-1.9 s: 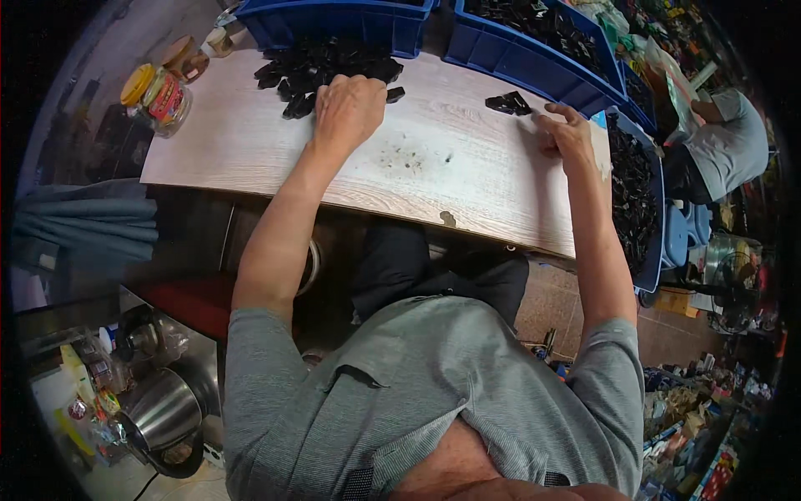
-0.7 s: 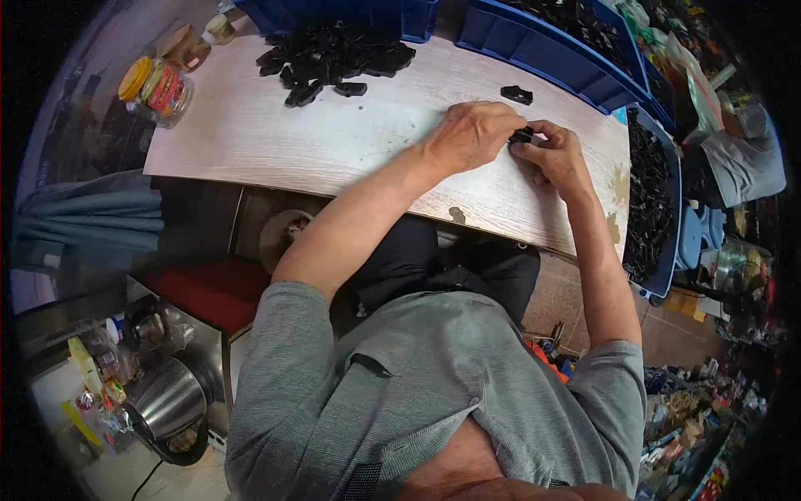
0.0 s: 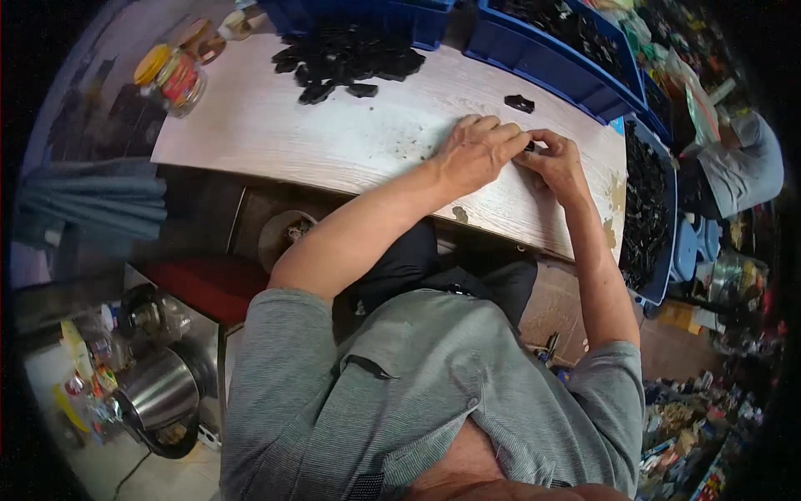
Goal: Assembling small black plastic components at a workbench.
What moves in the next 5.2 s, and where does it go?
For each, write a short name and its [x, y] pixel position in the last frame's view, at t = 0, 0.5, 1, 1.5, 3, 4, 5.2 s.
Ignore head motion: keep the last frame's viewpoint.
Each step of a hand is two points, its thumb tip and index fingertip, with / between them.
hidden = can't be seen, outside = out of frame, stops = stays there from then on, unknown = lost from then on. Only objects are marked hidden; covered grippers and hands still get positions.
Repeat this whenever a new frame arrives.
black plastic insert: [362, 90] [362, 90] [377, 98] [391, 105] [481, 113] [499, 134] hidden
black plastic buckle frame: [518, 103] [518, 103] [518, 103] [517, 103] [495, 119] [500, 139] hidden
left hand: [506, 148]/[525, 138] [500, 139]/[510, 130] [384, 98]/[380, 86] [380, 111]/[383, 104] [470, 116]/[478, 104] [473, 142]/[493, 127] [360, 99]/[348, 70]
right hand: [516, 153]/[519, 143] [516, 150]/[522, 142] [628, 146]/[629, 149] [526, 111]/[537, 99] [479, 130]/[481, 128] [479, 140]/[485, 129] [616, 167]/[614, 167]

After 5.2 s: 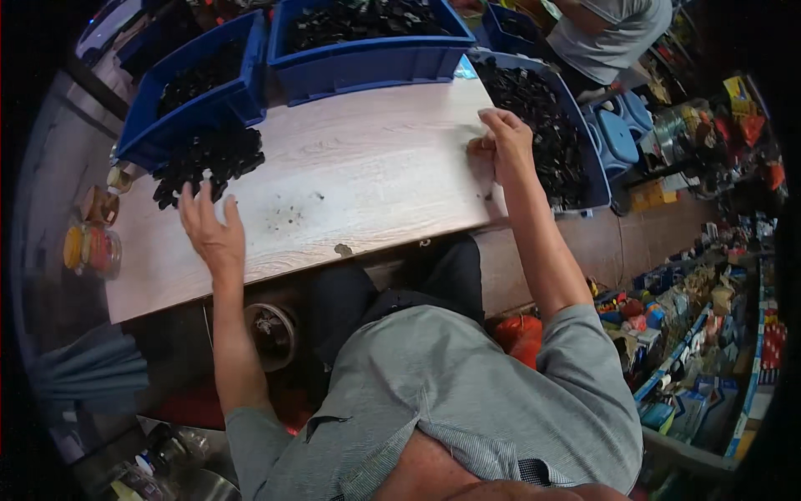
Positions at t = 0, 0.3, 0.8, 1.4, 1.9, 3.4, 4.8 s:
handful of black plastic frames: hidden hidden hidden hidden hidden [381, 94] [371, 119]
left hand: [229, 197]/[207, 180] [289, 157]/[277, 128] [404, 27]/outside [398, 45]/[398, 23] [385, 43]/[400, 27] [383, 123]/[396, 106] [333, 37]/[321, 10]
right hand: [482, 113]/[483, 113] [469, 98]/[471, 100] [455, 88]/[462, 94] stops

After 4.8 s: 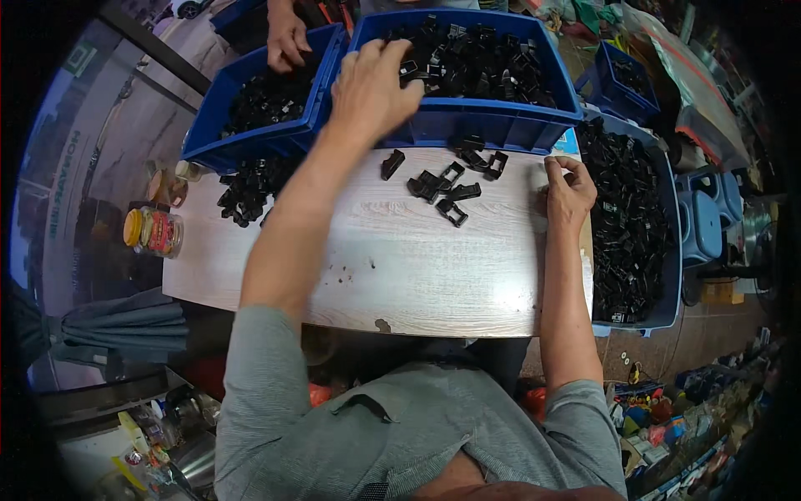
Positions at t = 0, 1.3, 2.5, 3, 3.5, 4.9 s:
handful of black plastic frames: hidden [431, 71] [453, 160] [453, 172] hidden hidden
black plastic insert: hidden hidden [312, 207] [312, 207] [312, 207] [354, 226]
left hand: [414, 78]/[402, 40] [433, 89]/[431, 55] [465, 176]/[476, 144] [460, 183]/[460, 142] [298, 222]/[297, 207] [338, 215]/[364, 197]
right hand: [548, 158]/[552, 162] [545, 158]/[549, 161] [545, 157]/[551, 160] [547, 157]/[554, 161] [550, 153]/[556, 155] [474, 231]/[488, 210]

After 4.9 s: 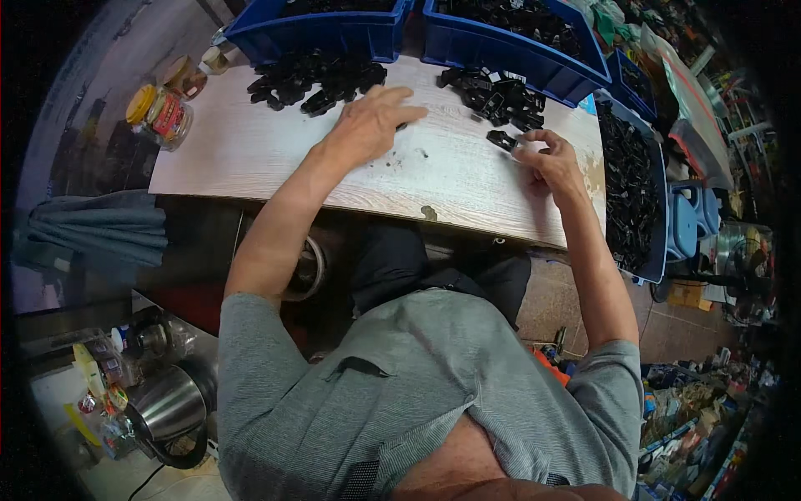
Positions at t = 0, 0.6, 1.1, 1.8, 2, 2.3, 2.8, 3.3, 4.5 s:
black plastic insert: [402, 125] [429, 114] [467, 136] [482, 140] [486, 142] hidden hidden hidden hidden
black plastic buckle frame: [502, 140] [495, 126] [475, 140] [469, 149] [490, 145] hidden hidden hidden hidden
black plastic insert: hidden hidden hidden hidden hidden hidden [361, 110] [380, 120] [488, 146]
black plastic buckle frame: hidden hidden hidden hidden hidden hidden [534, 126] [504, 145] [491, 149]
left hand: [387, 112]/[416, 102] [425, 124]/[423, 106] [457, 134]/[462, 123] [447, 151]/[460, 138] [337, 112]/[338, 95] [337, 121]/[342, 110] [350, 112]/[361, 100] [368, 126]/[377, 113] [477, 149]/[485, 141]
right hand: [514, 150]/[522, 139] [499, 136]/[503, 139] [456, 150]/[463, 148] [455, 158]/[459, 148] [485, 155]/[492, 146] [588, 140]/[594, 138] [529, 131]/[537, 126] [506, 152]/[520, 157] [481, 156]/[486, 142]

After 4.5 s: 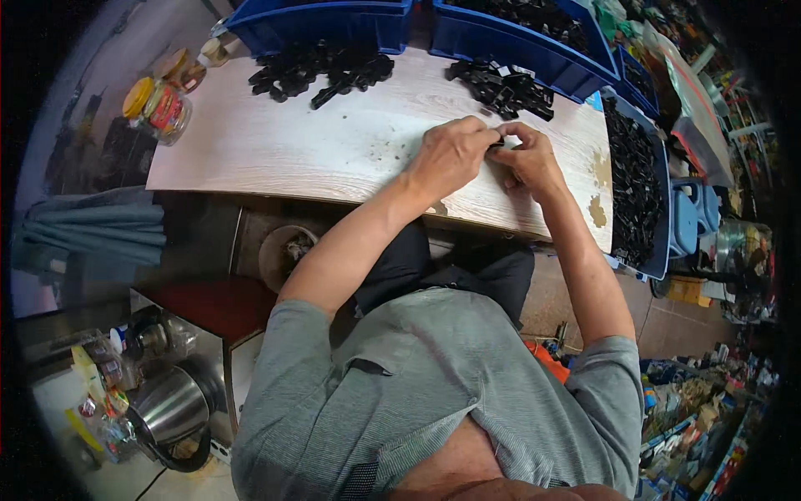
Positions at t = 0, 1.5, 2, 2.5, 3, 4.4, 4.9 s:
black plastic insert: [324, 96] [324, 96] [324, 96] [324, 96] [338, 97] [422, 129] [434, 126]
black plastic buckle frame: hidden hidden hidden hidden hidden [471, 131] [454, 124]
left hand: [486, 143]/[494, 135] [474, 151]/[492, 141] [467, 151]/[493, 138] [392, 112]/[394, 88] [329, 96]/[333, 87] [420, 137]/[419, 117] [434, 132]/[434, 111]
right hand: [489, 151]/[494, 136] [481, 158]/[487, 143] [484, 158]/[489, 142] [497, 153]/[503, 144] [591, 130]/[597, 127] [481, 126]/[487, 136] [458, 133]/[460, 113]

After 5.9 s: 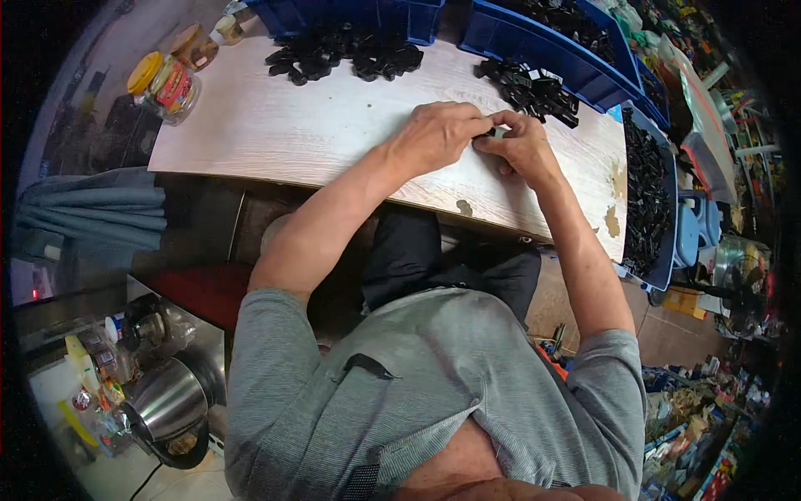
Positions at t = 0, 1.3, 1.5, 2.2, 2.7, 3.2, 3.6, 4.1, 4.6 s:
black plastic insert: hidden [433, 99] [446, 108] [452, 113] [505, 130] [514, 144] [515, 147] [515, 152] [512, 142]
black plastic buckle frame: hidden hidden hidden [536, 105] [511, 142] [510, 150] [511, 153] [513, 155] [516, 146]
left hand: [467, 129]/[486, 122] [425, 105]/[426, 88] [430, 114]/[437, 102] [443, 120]/[444, 103] [488, 131]/[499, 122] [497, 141]/[514, 135] [502, 146]/[516, 138] [496, 150]/[516, 143] [442, 100]/[444, 86]
right hand: [477, 142]/[482, 130] [554, 130]/[564, 131] [521, 124]/[535, 121] [519, 105]/[531, 107] [517, 152]/[520, 147] [512, 157]/[516, 150] [512, 161]/[518, 152] [508, 162]/[513, 150] [517, 156]/[522, 148]

